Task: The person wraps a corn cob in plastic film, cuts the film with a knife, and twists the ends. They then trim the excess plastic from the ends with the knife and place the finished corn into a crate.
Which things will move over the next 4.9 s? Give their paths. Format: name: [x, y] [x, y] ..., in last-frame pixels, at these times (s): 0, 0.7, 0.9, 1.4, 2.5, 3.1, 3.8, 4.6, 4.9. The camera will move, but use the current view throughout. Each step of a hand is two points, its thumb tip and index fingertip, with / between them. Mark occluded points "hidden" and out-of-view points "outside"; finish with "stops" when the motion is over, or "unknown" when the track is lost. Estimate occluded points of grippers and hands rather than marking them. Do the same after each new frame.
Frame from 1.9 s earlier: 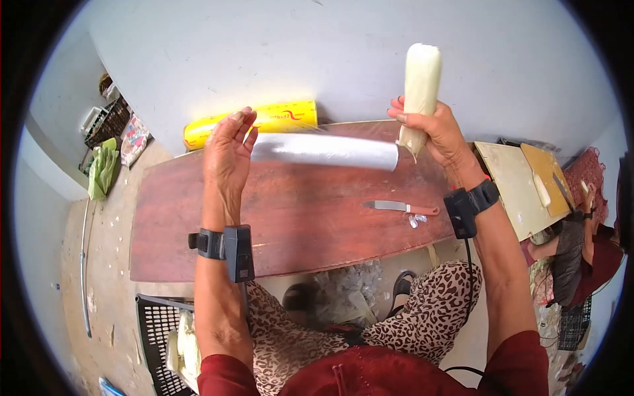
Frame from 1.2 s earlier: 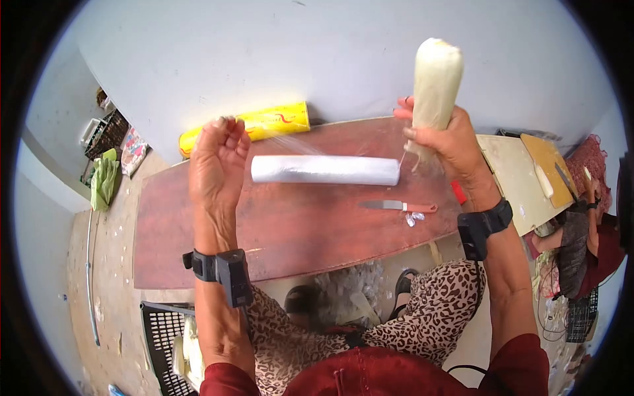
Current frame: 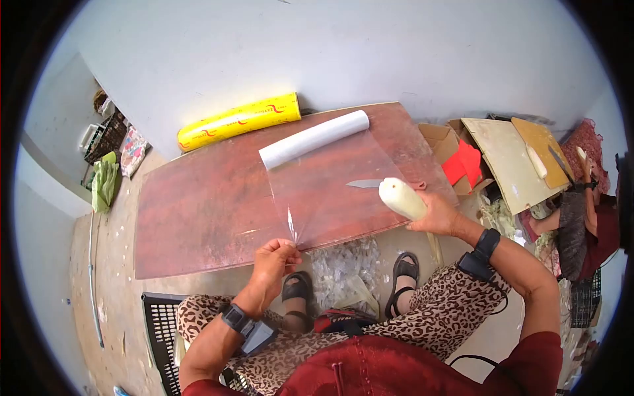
pale corn cob in husk: [406, 201] [399, 167] [395, 87] [352, 19] [371, 212] [379, 275] [387, 280] [309, 239] [310, 238]
white roll of clear plastic film: [314, 139] [317, 166] [307, 158] [284, 145] [277, 151] [278, 157] [279, 158] [281, 165] [281, 165]
left hand: [292, 245]/[292, 247] [232, 164]/[236, 166] [214, 108]/[220, 108] [178, 65]/[182, 63] [181, 213]/[184, 216] [278, 292]/[279, 293] [281, 284]/[279, 284] [282, 288]/[282, 289] [267, 283]/[268, 277]
right hand: [410, 228]/[408, 205] [403, 199]/[396, 169] [391, 127]/[386, 104] [343, 50]/[345, 34] [380, 240]/[368, 204] [392, 279]/[384, 267] [400, 271]/[386, 269] [323, 244]/[309, 230] [325, 240]/[312, 229]

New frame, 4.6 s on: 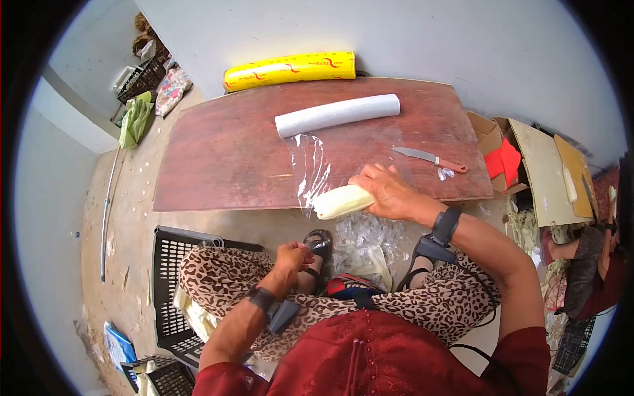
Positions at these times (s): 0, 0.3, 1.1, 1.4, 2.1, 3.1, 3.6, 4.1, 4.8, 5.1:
pale corn cob in husk: [352, 200] [352, 199] [350, 197] [343, 171] [337, 164] [345, 162] [342, 176] [343, 169] [341, 179] [345, 170]
white roll of clear plastic film: [337, 114] [337, 114] [354, 108] [340, 93] stops
left hand: [307, 248]/[307, 249] [294, 240]/[296, 233] [329, 130]/[321, 114] [326, 112]/[322, 90] [303, 109]/[308, 83] [294, 185]/[292, 190] [280, 188]/[278, 191] [277, 187]/[281, 190] [283, 185]/[280, 188] [286, 189]/[284, 193]
right hand: [365, 208]/[354, 190] [367, 205]/[356, 190] [368, 206]/[356, 188] [357, 185]/[347, 161] [353, 176]/[343, 154] [355, 176]/[354, 153] [356, 184]/[346, 164] [356, 180]/[350, 158] [358, 188]/[347, 169] [359, 184]/[354, 160]

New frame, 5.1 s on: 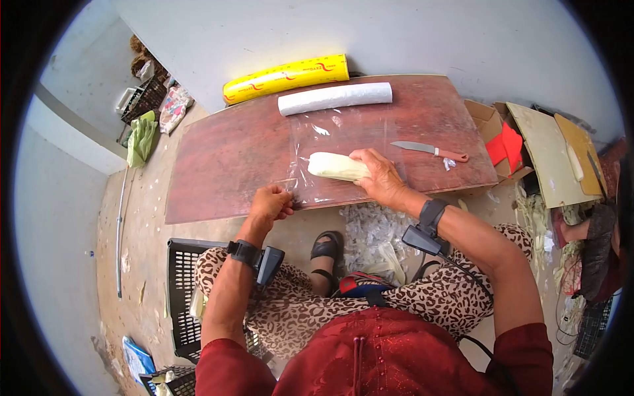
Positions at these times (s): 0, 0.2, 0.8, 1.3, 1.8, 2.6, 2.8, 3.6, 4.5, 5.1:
left hand: [290, 192]/[288, 197] [287, 193]/[286, 197] [282, 187]/[281, 185] [275, 183]/[275, 183] [268, 171]/[271, 178] [301, 163]/[300, 169] [292, 165]/[293, 168] [293, 172]/[289, 175] [277, 176]/[278, 180] [309, 170]/[294, 152]
right hand: [359, 180]/[352, 158] [362, 189]/[349, 170] [349, 203]/[347, 168] [352, 194]/[345, 165] [351, 189]/[345, 165] stops

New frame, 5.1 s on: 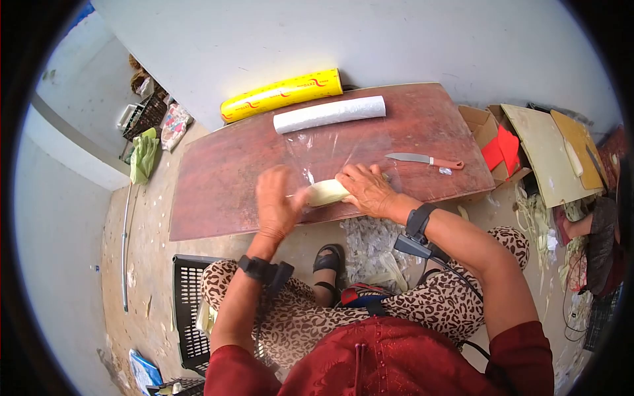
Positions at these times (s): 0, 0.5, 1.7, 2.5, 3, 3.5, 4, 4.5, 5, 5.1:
left hand: [304, 188]/[289, 171] [317, 204]/[313, 181] [312, 190]/[309, 183] [312, 190]/[312, 181] [312, 189]/[308, 185] [312, 190]/[311, 183] [300, 200]/[299, 192] [277, 202]/[276, 204] [276, 201]/[277, 202] [272, 200]/[271, 201]
right hand: [346, 199]/[340, 183] [347, 194]/[340, 179] [368, 191]/[362, 180] [373, 167]/[380, 164] [398, 140]/[400, 140] [333, 215]/[321, 184] [342, 199]/[333, 168] [347, 194]/[333, 167] stops

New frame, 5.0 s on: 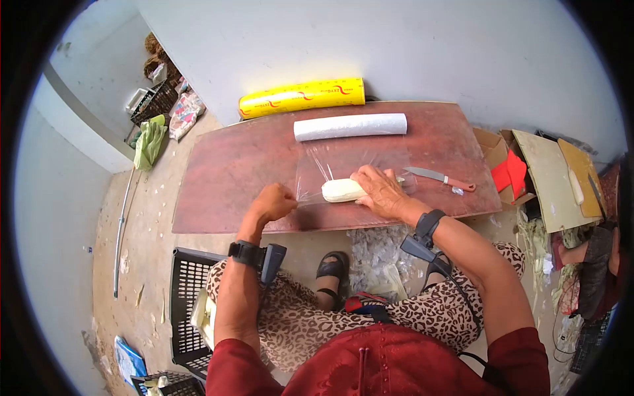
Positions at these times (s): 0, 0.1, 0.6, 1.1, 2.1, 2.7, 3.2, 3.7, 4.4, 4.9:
left hand: [292, 203]/[292, 205] [287, 202]/[285, 204] [318, 181]/[303, 171] [299, 192]/[298, 199] [277, 174]/[269, 171] [311, 180]/[304, 182] [305, 176]/[297, 185] [270, 171]/[266, 175] [348, 199]/[339, 172] [337, 199]/[328, 180]
right hand: [361, 201]/[353, 179] [362, 201]/[353, 180] [363, 202]/[353, 179] [361, 204]/[353, 178] [363, 198]/[354, 173] [364, 198]/[354, 173] [366, 199]/[347, 176] [366, 196]/[353, 173] [364, 193]/[354, 172] [379, 198]/[383, 179]

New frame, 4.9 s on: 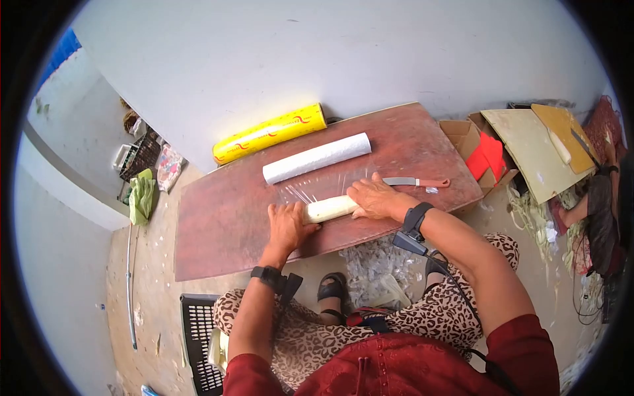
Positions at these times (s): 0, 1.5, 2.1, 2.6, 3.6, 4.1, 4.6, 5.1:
left hand: [314, 226]/[302, 210] [287, 224]/[289, 217] [280, 224]/[285, 221] [268, 218]/[268, 215] [325, 223]/[312, 202] [302, 229]/[291, 216] [334, 223]/[324, 197] [328, 222]/[320, 199]
right hand: [355, 217]/[354, 197] [334, 218]/[323, 202] [337, 218]/[323, 200] [336, 220]/[325, 202] [333, 217]/[323, 196] [348, 220]/[347, 199] [351, 220]/[351, 198] [348, 202]/[339, 180]

